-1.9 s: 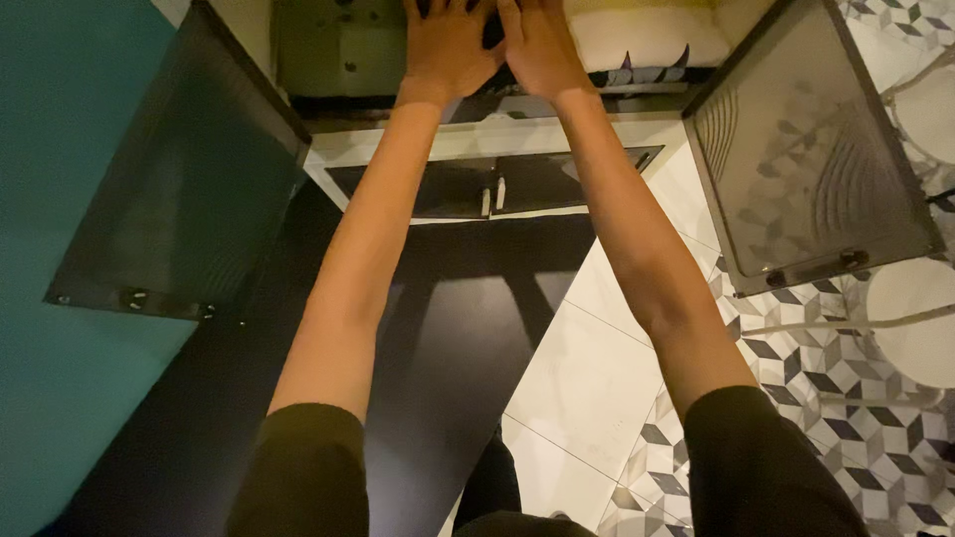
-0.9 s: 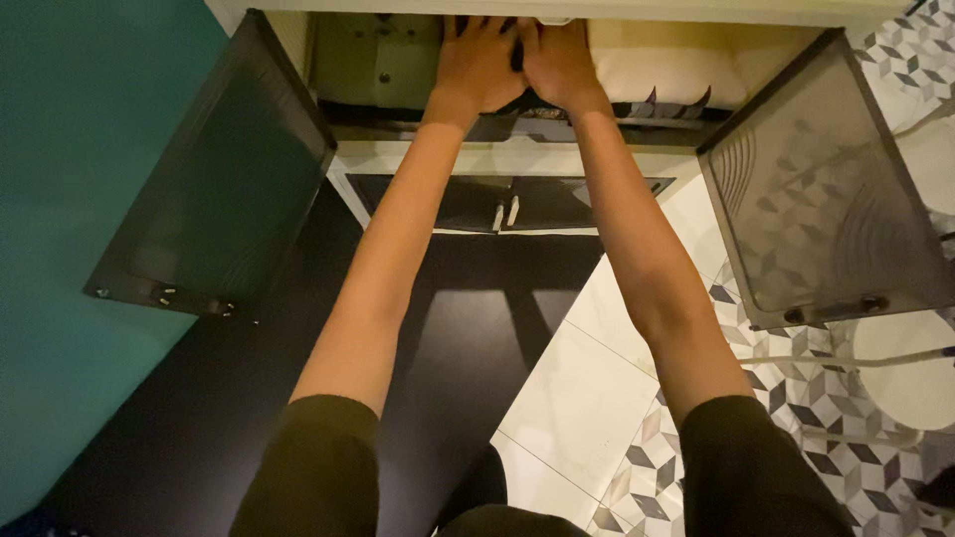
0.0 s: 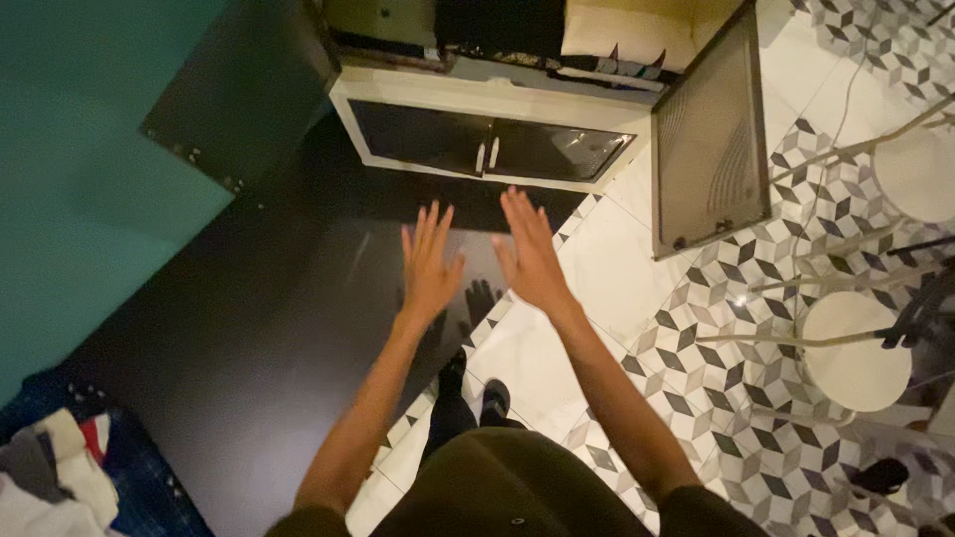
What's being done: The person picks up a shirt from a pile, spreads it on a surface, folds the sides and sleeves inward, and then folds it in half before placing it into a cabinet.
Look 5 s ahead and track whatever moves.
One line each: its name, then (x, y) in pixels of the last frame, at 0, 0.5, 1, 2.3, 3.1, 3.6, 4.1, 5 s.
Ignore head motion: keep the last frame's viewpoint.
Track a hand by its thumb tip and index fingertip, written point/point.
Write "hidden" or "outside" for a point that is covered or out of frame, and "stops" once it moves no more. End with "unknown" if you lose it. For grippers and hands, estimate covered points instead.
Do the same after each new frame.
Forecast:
left hand: (463, 253)/(449, 208) (416, 430)/(392, 395) (382, 489)/(342, 464) outside outside outside outside outside
right hand: (494, 238)/(505, 196) (476, 411)/(476, 372) (447, 442)/(433, 401) outside/(272, 514) outside/(238, 523) outside outside outside

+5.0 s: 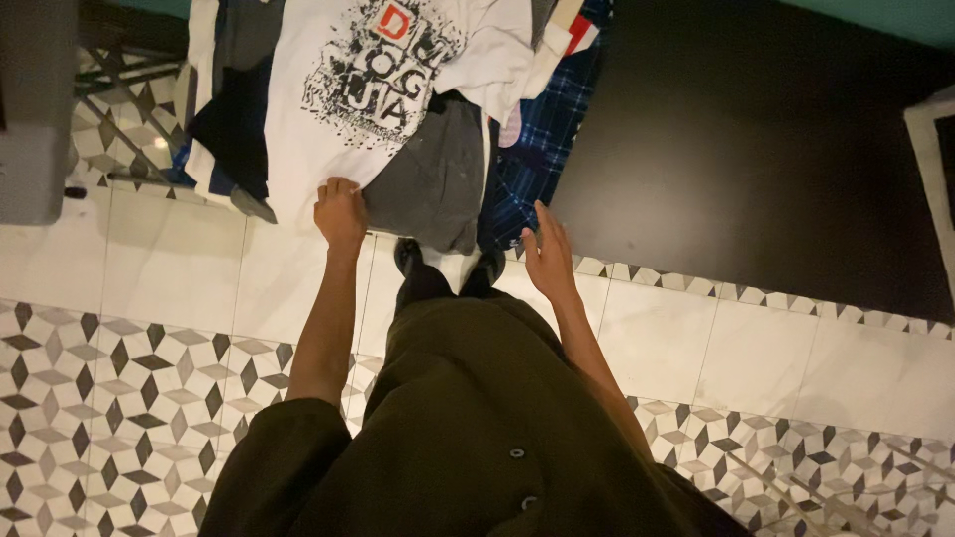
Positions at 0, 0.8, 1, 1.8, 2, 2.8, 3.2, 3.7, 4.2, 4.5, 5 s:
white T-shirt with black and red print: (376, 78) (376, 78) (376, 78) (399, 59) (393, 47) (393, 117) (474, 174) (544, 215) (585, 215) (576, 210) (539, 210)
left hand: (358, 192)/(357, 186) (322, 192)/(312, 171) (333, 190)/(317, 174) (381, 178)/(381, 169) (426, 181)/(414, 181) (416, 148)/(332, 109) (365, 86)/(364, 81) (445, 192)/(424, 133) (417, 186)/(408, 187) (349, 175)/(353, 172) (332, 136)/(346, 167)
right hand: (526, 229)/(538, 203) (452, 204)/(462, 189) (454, 204)/(461, 188) (408, 227)/(407, 193) (413, 219)/(416, 184) (433, 290)/(455, 264) (578, 300)/(595, 278) (695, 324)/(693, 299) (756, 306)/(760, 291) (749, 288)/(745, 278) (696, 268)/(715, 266)

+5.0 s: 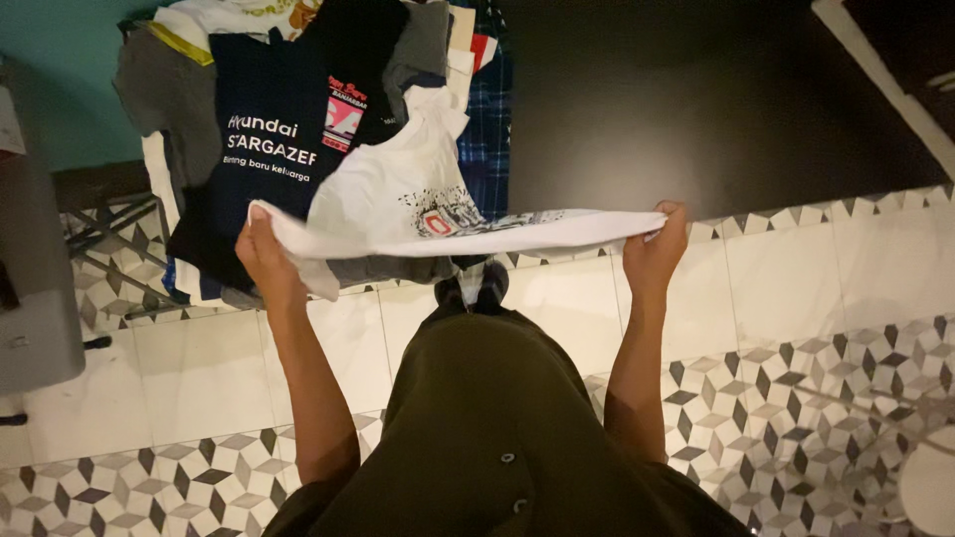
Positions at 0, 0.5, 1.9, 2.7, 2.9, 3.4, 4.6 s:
white T-shirt with black and red print: (440, 216) (477, 208) (532, 189) (540, 192) (555, 185) (565, 182) (547, 89)
left hand: (254, 208)/(279, 231) (334, 256)/(328, 220) (370, 184)/(360, 155) (365, 190)/(354, 177) (375, 204)/(366, 194) (388, 237)/(375, 229) (407, 55)/(372, 24)
right hand: (639, 220)/(653, 212) (706, 235)/(708, 217) (822, 188)/(836, 177) (857, 161)/(864, 152) (876, 143)/(880, 130) (910, 98)/(912, 97) (725, 26)/outside

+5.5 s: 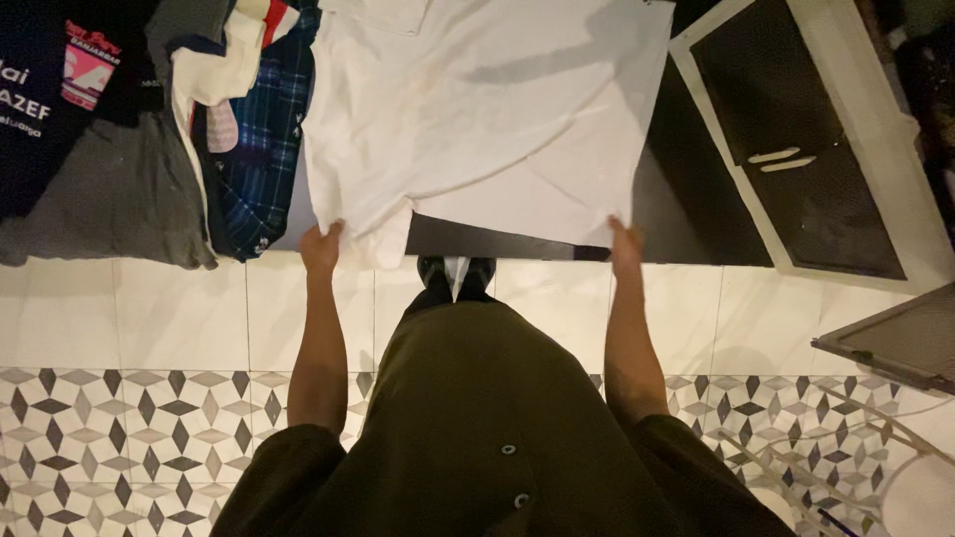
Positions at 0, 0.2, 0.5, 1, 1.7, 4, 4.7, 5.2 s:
white T-shirt with black and red print: (485, 104) (484, 122) (471, 120) (460, 117) (466, 114) (479, 69) (472, 82) (440, 100)
left hand: (341, 218)/(331, 217) (322, 219)/(324, 227) (330, 230)/(328, 228) (347, 264)/(345, 266) (344, 259)/(339, 258) unknown
right hand: (613, 214)/(626, 220) (645, 221)/(640, 218) (616, 235)/(618, 236) (612, 229)/(612, 231) (624, 217)/(632, 215) (652, 73)/(651, 70) (636, 87)/(636, 80) (560, 174)/(563, 144)

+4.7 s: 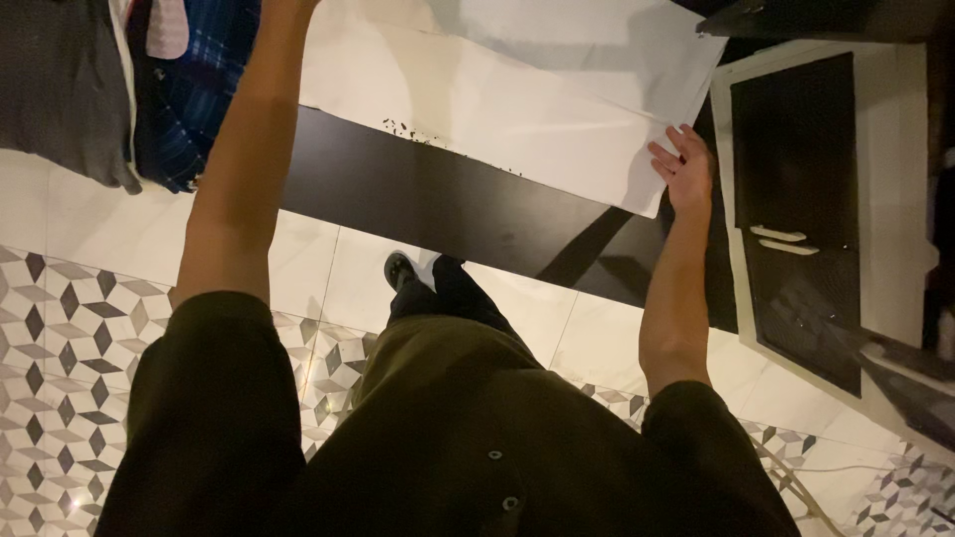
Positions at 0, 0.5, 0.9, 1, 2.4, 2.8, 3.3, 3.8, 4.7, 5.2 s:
white T-shirt with black and red print: (507, 75) (466, 99) (466, 99) (466, 99) (466, 99) (466, 99) (466, 99) (472, 71) (442, 35) (434, 44)
right hand: (683, 136)/(684, 124) (575, 208)/(588, 179) (526, 227)/(540, 196) (528, 226)/(543, 195) (632, 209)/(654, 185) (575, 158)/(589, 138) (382, 85)/(376, 59) (411, 47)/(411, 46) (431, 23)/(435, 24) (418, 125)/(416, 112)

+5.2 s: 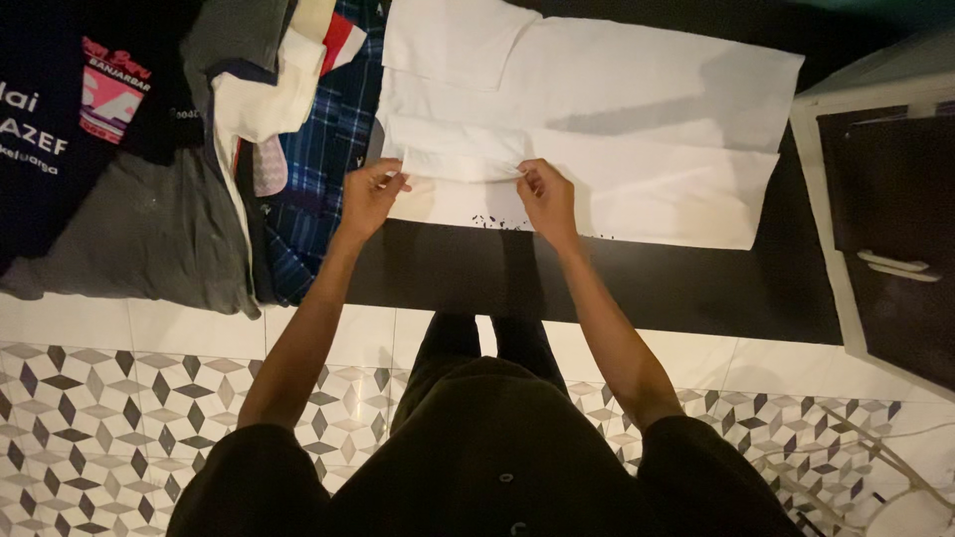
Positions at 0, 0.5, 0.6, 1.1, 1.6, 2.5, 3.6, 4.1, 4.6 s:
white T-shirt with black and red print: (579, 131) (576, 153) (576, 155) (587, 172) (599, 225) (599, 225) (557, 176) (542, 181) (557, 211)
left hand: (402, 175)/(404, 165) (415, 190)/(407, 181) (413, 192)/(410, 182) (385, 203)/(392, 196) (433, 211)/(423, 172) (377, 195)/(353, 171) (356, 42)/(347, 54) unknown
right hand: (521, 181)/(518, 170) (519, 186)/(505, 184) (517, 186)/(503, 185) (529, 194)/(518, 185) (639, 225)/(679, 196) (673, 224)/(690, 201) (665, 116)/(676, 92) (685, 104)/(698, 98) (727, 157)/(740, 155)

